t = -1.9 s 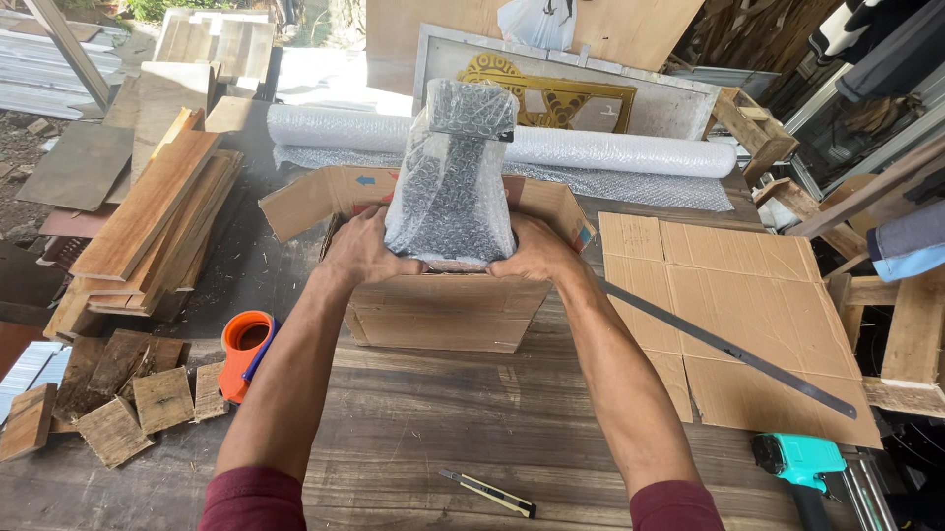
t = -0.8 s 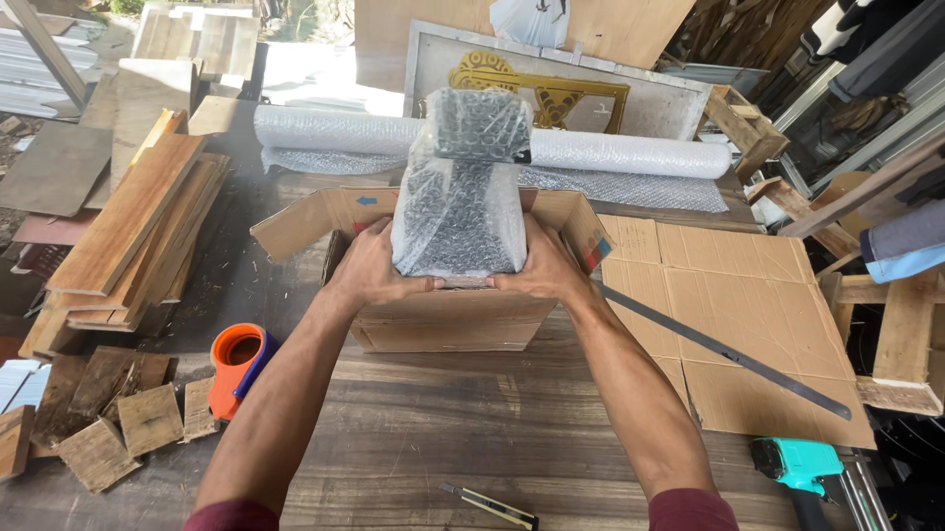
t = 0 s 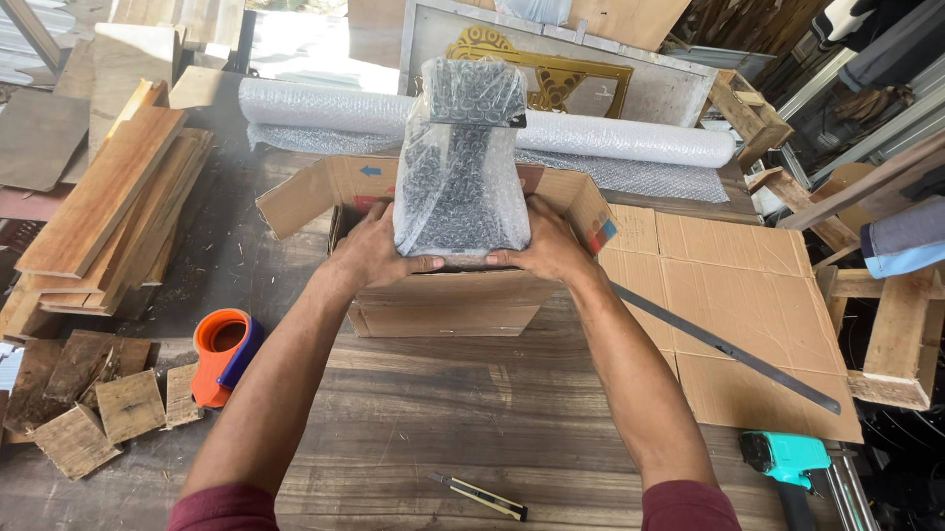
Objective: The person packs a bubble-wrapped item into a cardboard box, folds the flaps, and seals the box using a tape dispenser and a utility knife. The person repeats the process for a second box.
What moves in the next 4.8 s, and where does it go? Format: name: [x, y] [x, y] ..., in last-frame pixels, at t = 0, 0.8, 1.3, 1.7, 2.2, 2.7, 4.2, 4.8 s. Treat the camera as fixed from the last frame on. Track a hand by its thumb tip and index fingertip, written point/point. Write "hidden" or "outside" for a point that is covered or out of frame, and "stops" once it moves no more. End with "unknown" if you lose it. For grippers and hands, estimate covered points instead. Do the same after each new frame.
open cardboard box: [446, 277] [448, 281] [433, 297] [391, 343] [398, 361] [390, 344] [370, 344] [439, 318]
bubble-wrapped item: [462, 165] [457, 172] [471, 157] [508, 233] [521, 303] [511, 292] [517, 303] [583, 242]
left hand: [455, 265]/[414, 212] [384, 296]/[342, 263] [371, 263]/[329, 244] [408, 263]/[362, 238] [450, 291]/[407, 268] [460, 310]/[430, 263] [507, 397]/[492, 392] [508, 365]/[469, 335]
right hand: [486, 262]/[506, 218] [539, 288]/[583, 278] [509, 311]/[529, 308] [486, 362]/[500, 379] [483, 407]/[483, 431] [472, 397]/[474, 416] [502, 354]/[507, 336] [563, 315]/[595, 277]

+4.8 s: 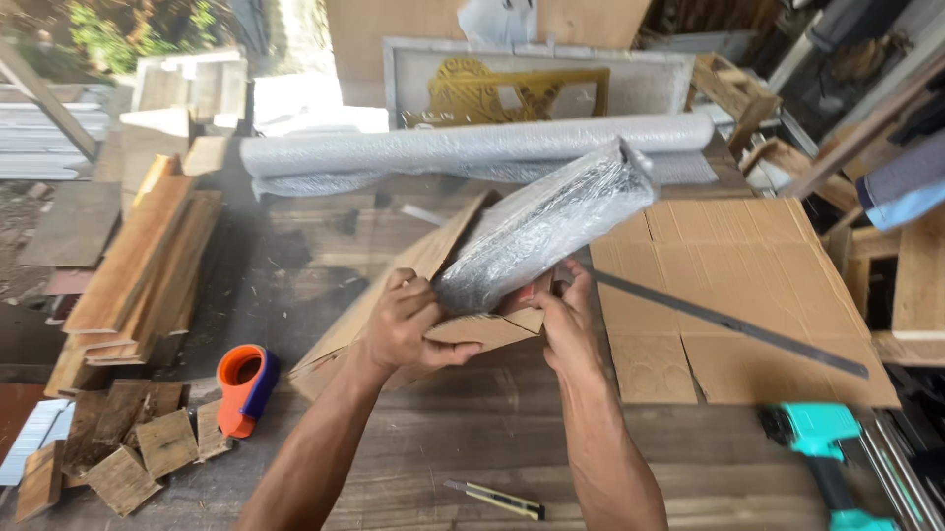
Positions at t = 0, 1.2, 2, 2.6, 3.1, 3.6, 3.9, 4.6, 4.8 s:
open cardboard box: [413, 313] [393, 279] [395, 281] [397, 285] [396, 279] [391, 274] [401, 276] [414, 310] [414, 310]
bubble-wrapped item: [543, 229] [383, 146] [378, 143] [377, 146] [385, 146] [387, 131] stops
yellow utility knife: [499, 499] [499, 499] [499, 499] [499, 499] [499, 499] [499, 499] [499, 499] [480, 488] [480, 480]
left hand: [475, 345]/[438, 323] [334, 238]/[302, 233] [345, 231]/[331, 217] [355, 235]/[331, 230] [355, 235]/[324, 238] [357, 238]/[326, 209] [389, 285]/[370, 247] [455, 487]/[453, 483] [455, 481]/[451, 480]
right hand: [531, 297]/[560, 260] [416, 203]/[461, 164] [444, 219]/[473, 192] [359, 191]/[434, 72] [373, 111]/[387, 81] [411, 213]/[440, 164] [462, 349]/[472, 310] [491, 497]/[492, 487] [488, 490]/[485, 483]

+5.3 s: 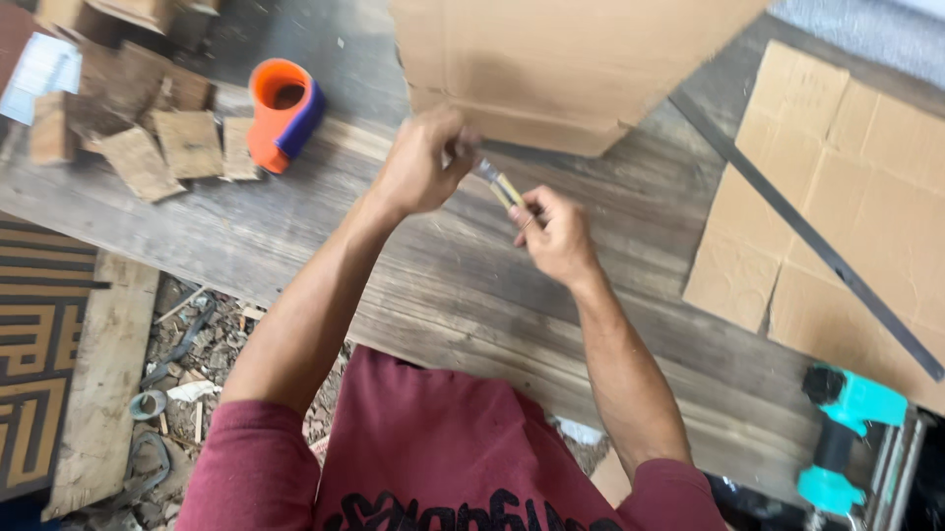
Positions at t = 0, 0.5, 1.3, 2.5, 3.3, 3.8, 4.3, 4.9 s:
open cardboard box: [554, 62] [545, 3] outside outside outside outside outside outside
yellow utility knife: [503, 190] outside outside outside outside outside outside outside
left hand: [472, 152]/[469, 146] outside outside outside outside outside outside outside
right hand: [513, 207]/[515, 208] outside outside outside outside outside outside outside/[481, 22]

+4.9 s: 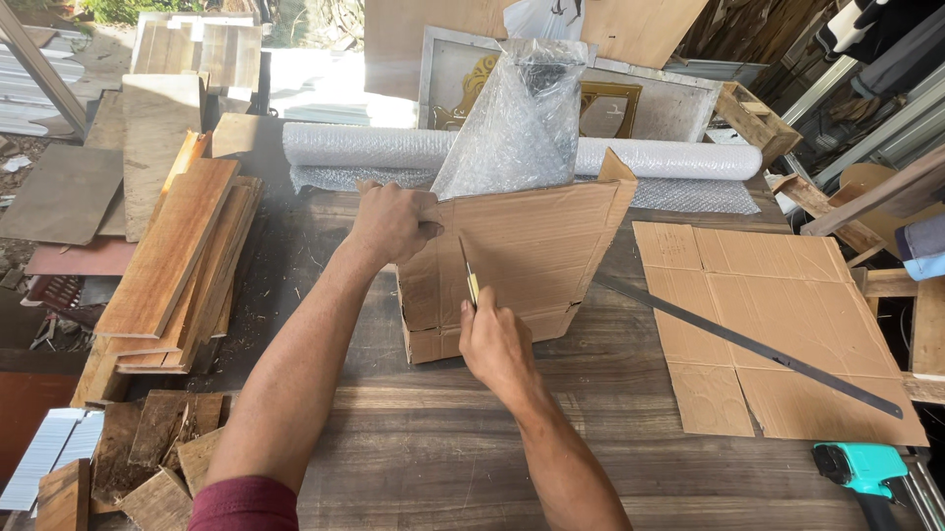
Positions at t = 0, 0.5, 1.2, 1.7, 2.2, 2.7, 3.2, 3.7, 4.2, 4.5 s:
open cardboard box: [505, 265] [505, 265] [507, 267] [507, 266] [507, 266] [504, 266] [510, 283] [506, 287] [488, 273] [444, 315]
bubble-wrapped item: [520, 124] [520, 124] [520, 124] [520, 124] [520, 124] [520, 124] [520, 124] [533, 170] [498, 162] [462, 163]
yellow utility knife: [472, 285] [465, 271] [463, 264] [462, 271] [462, 275] [464, 285] [478, 360] [484, 425] stops
left hand: [435, 229]/[427, 219] [436, 230]/[425, 221] [435, 231]/[425, 226] [436, 231]/[425, 227] [436, 230]/[422, 225] [434, 229]/[422, 219] [431, 249]/[426, 227] [431, 250]/[421, 234] [428, 256]/[408, 247] [452, 309]/[414, 276]
right hand: [465, 306]/[475, 313] [462, 290]/[469, 298] [462, 286]/[472, 292] [466, 297]/[473, 300] [465, 299]/[474, 302] [460, 306]/[472, 310] [467, 377]/[478, 380] [459, 328]/[501, 300] [443, 262]/[511, 222] [448, 265]/[491, 210]

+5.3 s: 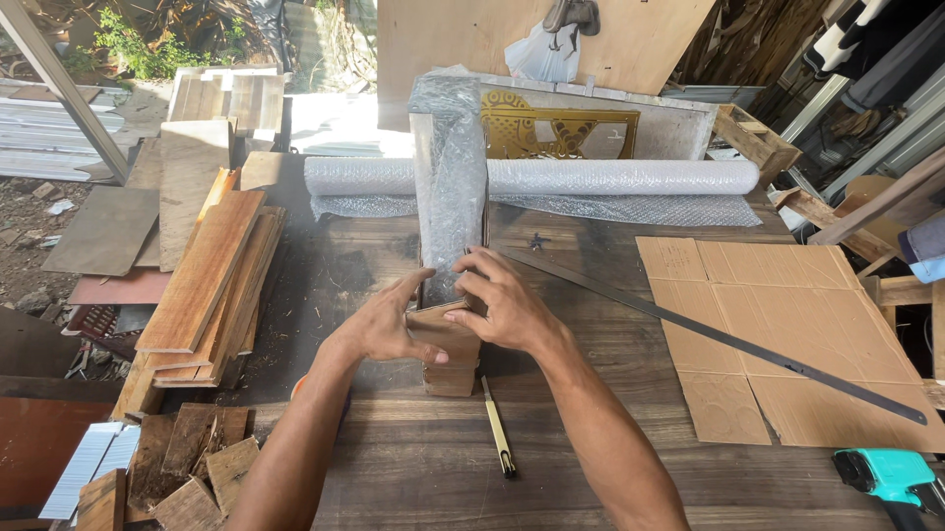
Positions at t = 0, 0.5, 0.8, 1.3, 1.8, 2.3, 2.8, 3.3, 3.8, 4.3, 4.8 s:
left hand: [447, 364]/[433, 270] [450, 358]/[439, 270] [448, 355]/[423, 273] [436, 339]/[420, 290] [434, 339]/[405, 297] [431, 335]/[413, 294] [433, 334]/[420, 315] [456, 329]/[433, 326] [423, 298]/[415, 313] [425, 305]/[418, 295] [429, 310]/[427, 292]
right hand: [447, 316]/[461, 298] [467, 295]/[458, 283] [447, 300]/[433, 293] [432, 294]/[427, 302] [425, 300]/[425, 303] [412, 309]/[408, 311] [417, 304]/[420, 285] [443, 311]/[429, 287] [438, 312]/[428, 289] stops

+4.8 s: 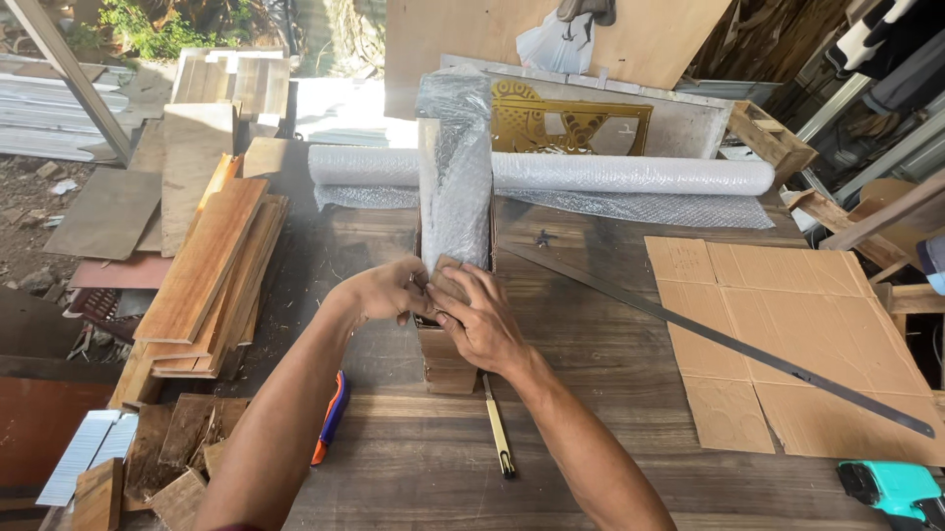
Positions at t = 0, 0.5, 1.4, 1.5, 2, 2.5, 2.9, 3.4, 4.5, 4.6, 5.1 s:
open cardboard box: [450, 319] [450, 322] [453, 319] [455, 318] [455, 321] [452, 319] [441, 326] [451, 302] [474, 298] [455, 290] [439, 280]
bubble-wrapped item: [455, 168] [455, 168] [455, 168] [455, 168] [459, 175] [456, 175] [415, 189] [438, 193] [470, 181] [497, 178] [576, 262]
left hand: [432, 311]/[430, 291] [432, 315]/[420, 271] [454, 284]/[420, 240] [436, 286]/[417, 255] [434, 314]/[418, 270] [421, 308]/[416, 276] [382, 365]/[369, 332] [341, 422]/[297, 401] [492, 353]/[439, 296] [490, 352]/[445, 293] [484, 367]/[495, 313]
right hand: [437, 316]/[428, 290] [429, 339]/[423, 302] [427, 342]/[422, 316] [428, 344]/[424, 315] [430, 345]/[437, 332] [433, 347]/[442, 323] [408, 353]/[418, 325] [384, 351]/[370, 313] [477, 317]/[519, 274] [492, 318]/[523, 280] [519, 340]/[527, 314]

